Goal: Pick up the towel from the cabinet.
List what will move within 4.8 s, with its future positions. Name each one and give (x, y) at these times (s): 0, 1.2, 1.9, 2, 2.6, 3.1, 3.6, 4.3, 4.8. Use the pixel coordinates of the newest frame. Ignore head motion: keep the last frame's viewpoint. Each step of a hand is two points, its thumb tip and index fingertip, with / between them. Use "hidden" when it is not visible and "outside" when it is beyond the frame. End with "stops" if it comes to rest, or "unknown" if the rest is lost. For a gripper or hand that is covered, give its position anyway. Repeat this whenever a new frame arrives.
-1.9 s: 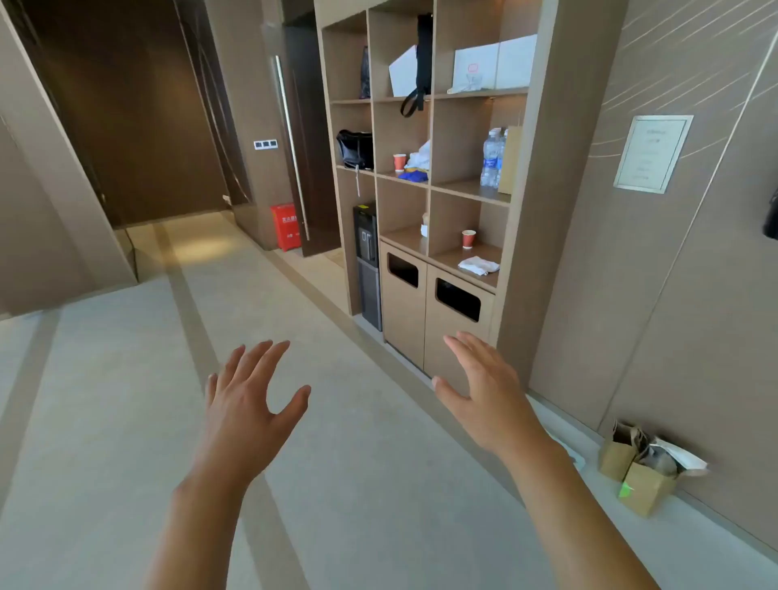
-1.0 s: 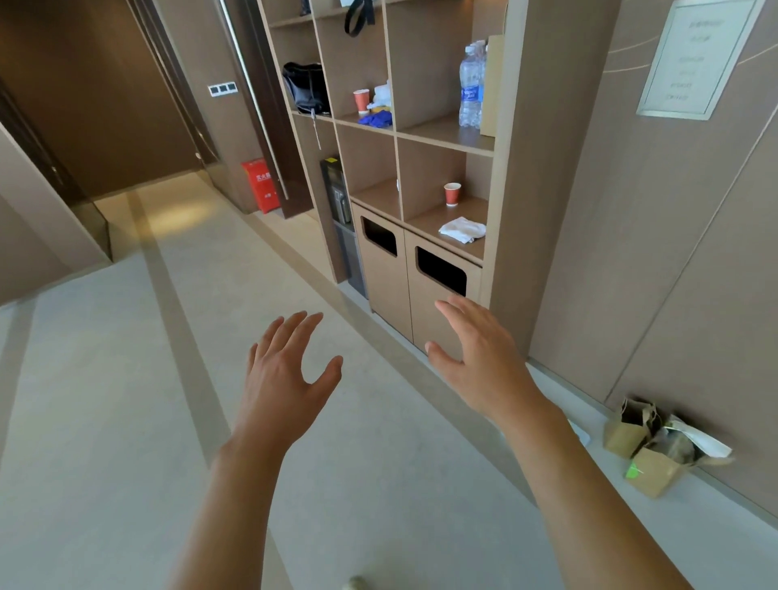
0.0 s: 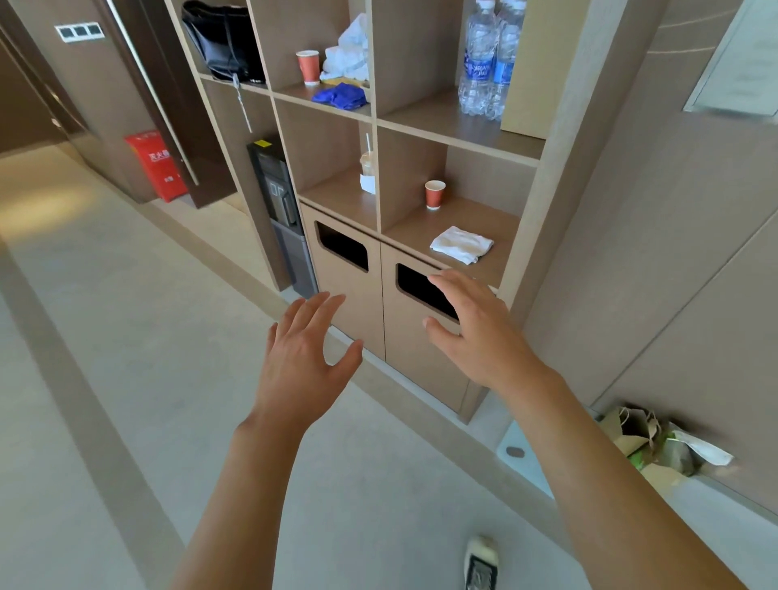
white towel: (462, 244) (462, 244) (462, 244) (462, 244) (460, 243) (453, 254) (446, 257) (441, 236) (396, 231)
left hand: (360, 338)/(341, 296) (423, 226)/(417, 211) (419, 209)/(424, 200) (425, 214)/(428, 207) (437, 243)/(439, 236) (438, 259)/(441, 250) (426, 257)/(430, 246) (416, 235)/(417, 225) (375, 239)/(369, 229)
right hand: (428, 317)/(432, 280) (458, 230)/(457, 220) (455, 231)/(461, 223) (457, 232)/(463, 223) (457, 252)/(461, 246) (444, 256)/(453, 243) (443, 261)/(450, 251) (439, 231)/(450, 236) (397, 229)/(409, 229)

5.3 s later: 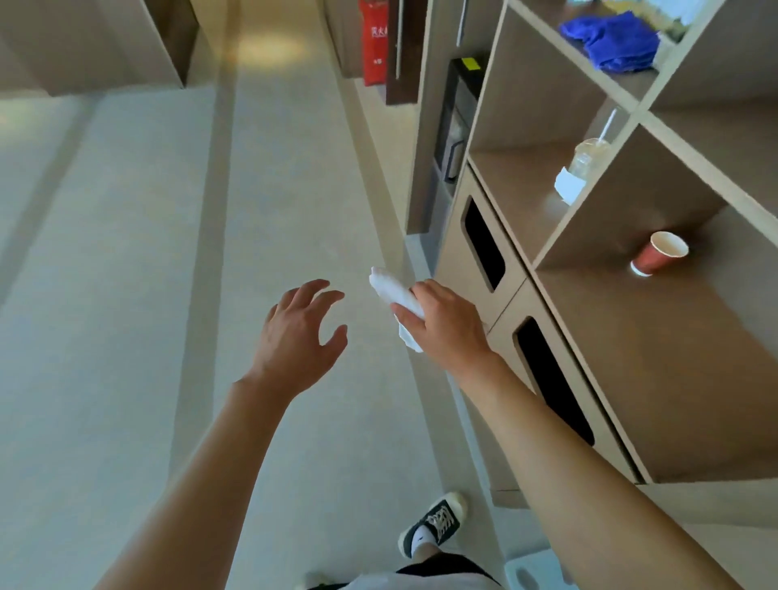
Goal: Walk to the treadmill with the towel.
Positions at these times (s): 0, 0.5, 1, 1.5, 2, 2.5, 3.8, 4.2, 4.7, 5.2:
white towel: (402, 302) (68, 401) outside outside outside hidden hidden hidden hidden hidden
left hand: (345, 326)/(339, 295) outside outside outside unknown
right hand: (400, 304)/(420, 311) (62, 407)/(110, 403) outside outside outside unknown

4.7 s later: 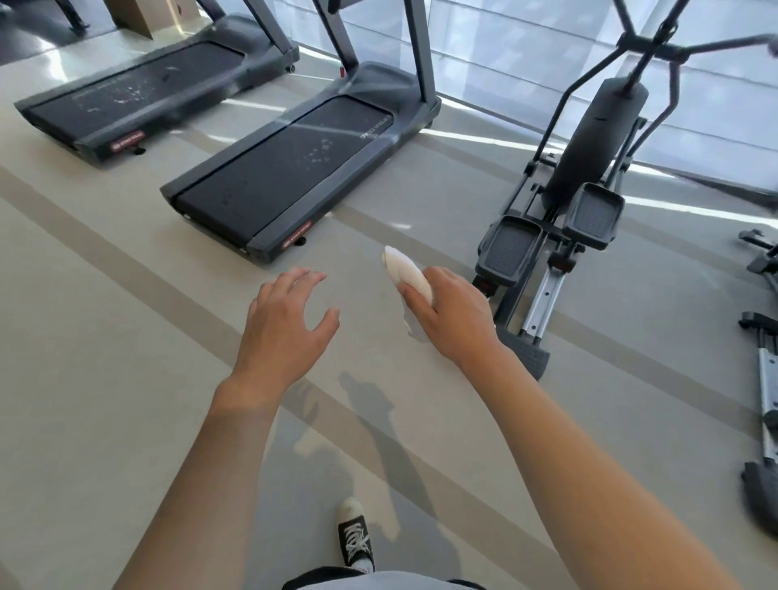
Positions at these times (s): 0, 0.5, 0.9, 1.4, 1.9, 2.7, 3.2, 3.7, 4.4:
white towel: (411, 282) (371, 204) (400, 150) (432, 113) (428, 90) (311, 45) (305, 35) (309, 20) (252, 31)
left hand: (334, 307)/(322, 275) (304, 224)/(294, 201) (344, 171)/(334, 154) (385, 127)/(373, 113) (383, 96)/(373, 89) (276, 70)/(265, 63) (273, 56)/(261, 54) (286, 38)/(272, 40) (227, 43)/(215, 47)
right hand: (406, 286)/(427, 298) (367, 205)/(386, 219) (398, 149)/(411, 163) (433, 112)/(445, 126) (429, 92)/(441, 104) (312, 49)/(329, 53) (306, 37)/(321, 39) (310, 21)/(324, 25) (251, 30)/(264, 34)

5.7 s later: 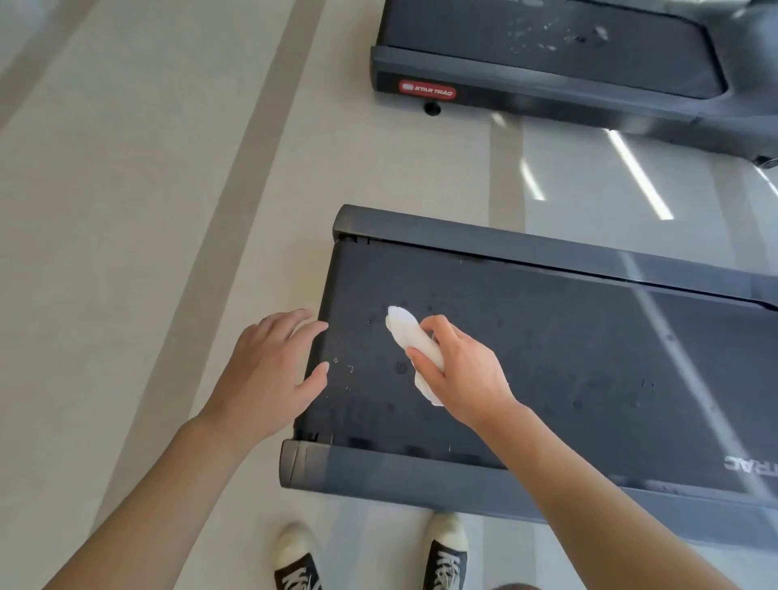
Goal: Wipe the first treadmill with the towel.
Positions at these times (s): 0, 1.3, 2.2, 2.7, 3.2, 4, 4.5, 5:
white towel: (419, 347) (341, 331) (333, 384) (383, 305) (367, 325) (380, 261) (375, 323) (323, 307)
left hand: (320, 366)/(320, 334) (311, 394)/(317, 371) (305, 386)/(309, 362) (326, 373)/(329, 353) (328, 345)/(327, 324) stops
right hand: (418, 346)/(425, 337) (337, 338)/(349, 337) (332, 392)/(342, 386) (377, 307)/(388, 309) (365, 326)/(370, 326) (376, 261)/(383, 261) (374, 327)/(380, 323) (318, 308)/(325, 308)

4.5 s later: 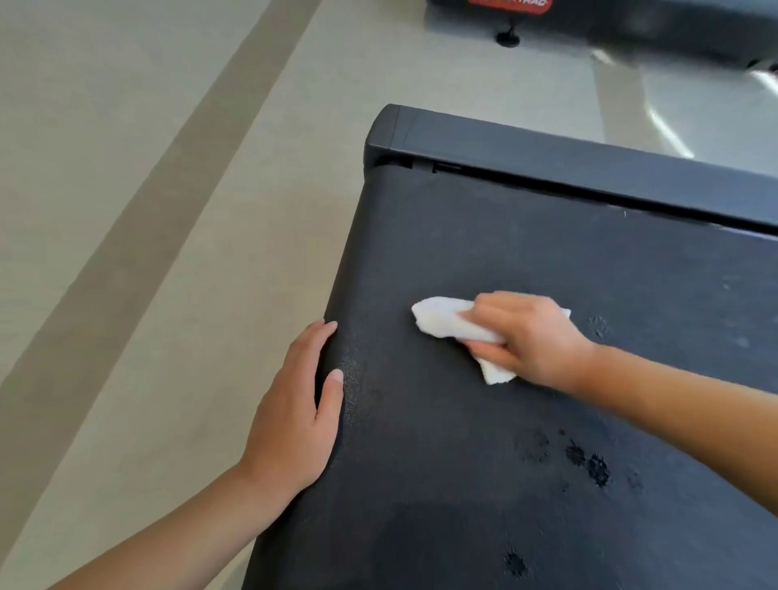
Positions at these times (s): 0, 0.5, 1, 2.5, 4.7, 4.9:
white towel: (464, 327) (337, 284) (423, 208) (335, 566) (547, 300) outside
left hand: (333, 370)/(333, 323) (330, 369)/(332, 324) (336, 370)/(334, 325) (322, 365)/(337, 330) (396, 404)/(412, 357) (389, 395)/(410, 356)
right hand: (463, 337)/(476, 329) (326, 285)/(343, 288) (414, 209)/(428, 212) outside/(350, 562) (542, 303)/(561, 307) (527, 508)/(485, 530)

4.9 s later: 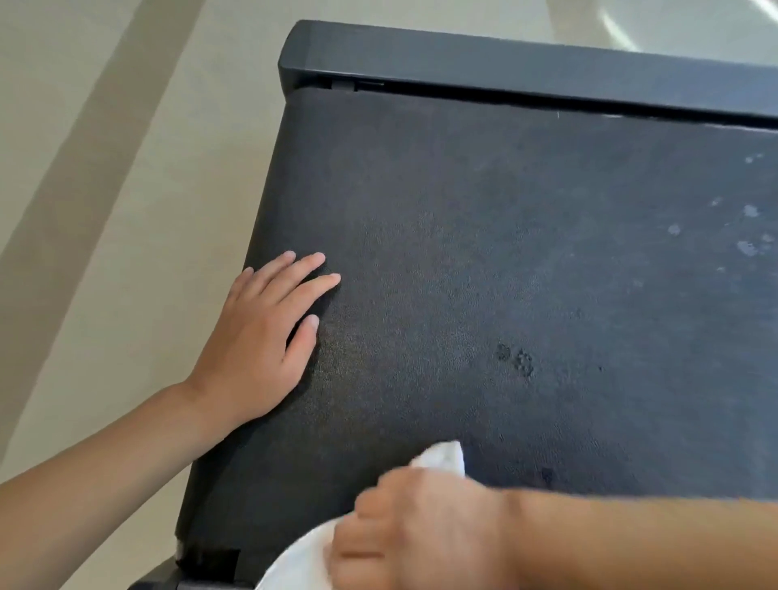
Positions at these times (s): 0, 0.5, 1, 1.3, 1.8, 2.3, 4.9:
white towel: (334, 541) (364, 364) (382, 237) (381, 245) (341, 391) (319, 278) (537, 175)
left hand: (311, 316)/(333, 278) (305, 297)/(324, 259) (297, 293)/(323, 259) (297, 295)/(316, 269) (294, 295)/(304, 292) (285, 301)/(297, 298) (350, 325)/(354, 274)
right hand: (465, 412)/(421, 434) (358, 379)/(368, 365) (376, 239)/(382, 220) (343, 311)/(324, 282) (364, 380)/(357, 376) (313, 300)/(328, 297) (537, 175)/(560, 180)

